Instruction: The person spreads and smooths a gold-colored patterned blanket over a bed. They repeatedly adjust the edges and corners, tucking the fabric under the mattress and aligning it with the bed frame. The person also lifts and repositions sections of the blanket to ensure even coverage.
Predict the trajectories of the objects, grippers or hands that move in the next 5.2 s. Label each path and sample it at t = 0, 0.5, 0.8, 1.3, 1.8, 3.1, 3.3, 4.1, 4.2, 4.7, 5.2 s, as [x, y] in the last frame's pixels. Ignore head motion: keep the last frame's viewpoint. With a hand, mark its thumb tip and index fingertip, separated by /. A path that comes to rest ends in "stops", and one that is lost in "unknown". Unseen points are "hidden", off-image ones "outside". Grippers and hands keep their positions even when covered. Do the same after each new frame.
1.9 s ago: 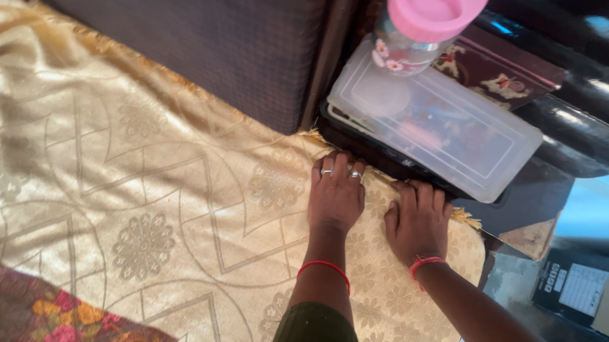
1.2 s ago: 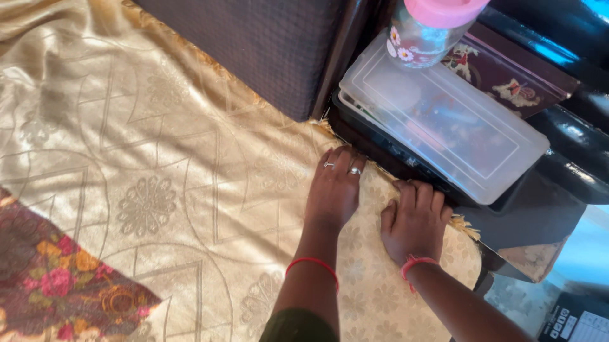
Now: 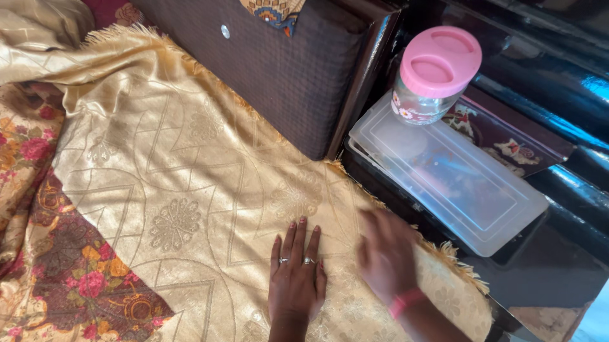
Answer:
gold patterned blanket: [190, 214] [186, 212] [185, 212] [183, 216] [181, 219] [192, 262] [196, 266] outside outside outside outside
left hand: [319, 262]/[316, 226] [321, 262]/[315, 224] [321, 262]/[316, 224] [317, 259]/[313, 224] [317, 252]/[311, 220] [324, 230]/[314, 217] [324, 229]/[314, 217] [328, 321]/[312, 303] outside/[308, 334] outside outside
right hand: [364, 235]/[364, 207] [323, 199]/[328, 170] [326, 199]/[328, 169] [336, 237]/[329, 214] [333, 229]/[328, 209] [335, 201]/[333, 188] [335, 196]/[335, 181] [347, 243]/[345, 221] [349, 262]/[349, 239] outside outside

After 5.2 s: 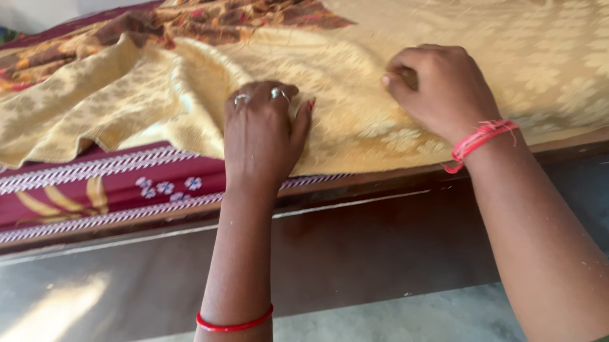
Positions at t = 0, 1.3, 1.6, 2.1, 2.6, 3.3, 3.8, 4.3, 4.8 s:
gold patterned blanket: [285, 66] [344, 130] [331, 88] [315, 58] [298, 56] [291, 48] [266, 47] [265, 57] [273, 58]
left hand: [305, 102]/[293, 99] [172, 125]/[161, 130] [178, 122]/[167, 127] [176, 114]/[162, 127] [125, 121]/[101, 127] [113, 121]/[100, 136] [37, 119]/[47, 133] [2, 125]/[8, 161] [61, 132]/outside
right hand: [385, 80]/[391, 77] [271, 165]/[260, 143] [266, 155]/[248, 130] [269, 146]/[247, 122] [267, 143]/[257, 136] [264, 147]/[258, 144] [254, 149]/[252, 145] [259, 156]/[257, 147] [258, 155]/[254, 145]

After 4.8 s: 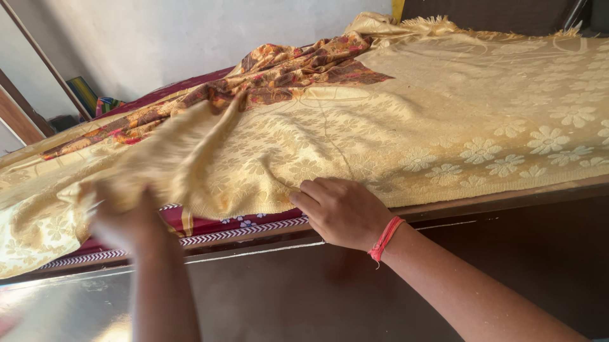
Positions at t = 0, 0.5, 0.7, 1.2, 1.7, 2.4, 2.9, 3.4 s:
gold patterned blanket: [314, 128] [308, 131] [307, 135] [311, 141] [308, 142] [318, 141] [330, 130] [328, 135]
left hand: [145, 189]/[96, 182] [101, 222]/[48, 255] [116, 200]/[57, 235] [284, 214]/[270, 180] [257, 215]/[269, 200] [292, 220]/[282, 217] [353, 197]/[337, 175] [387, 178]/[387, 171]
right hand: [302, 206]/[299, 198] [308, 215]/[303, 211] [309, 217]/[306, 213] [307, 221]/[307, 217] [321, 202]/[321, 187] [344, 209]/[340, 208] [387, 187]/[387, 174] [441, 181]/[448, 167]

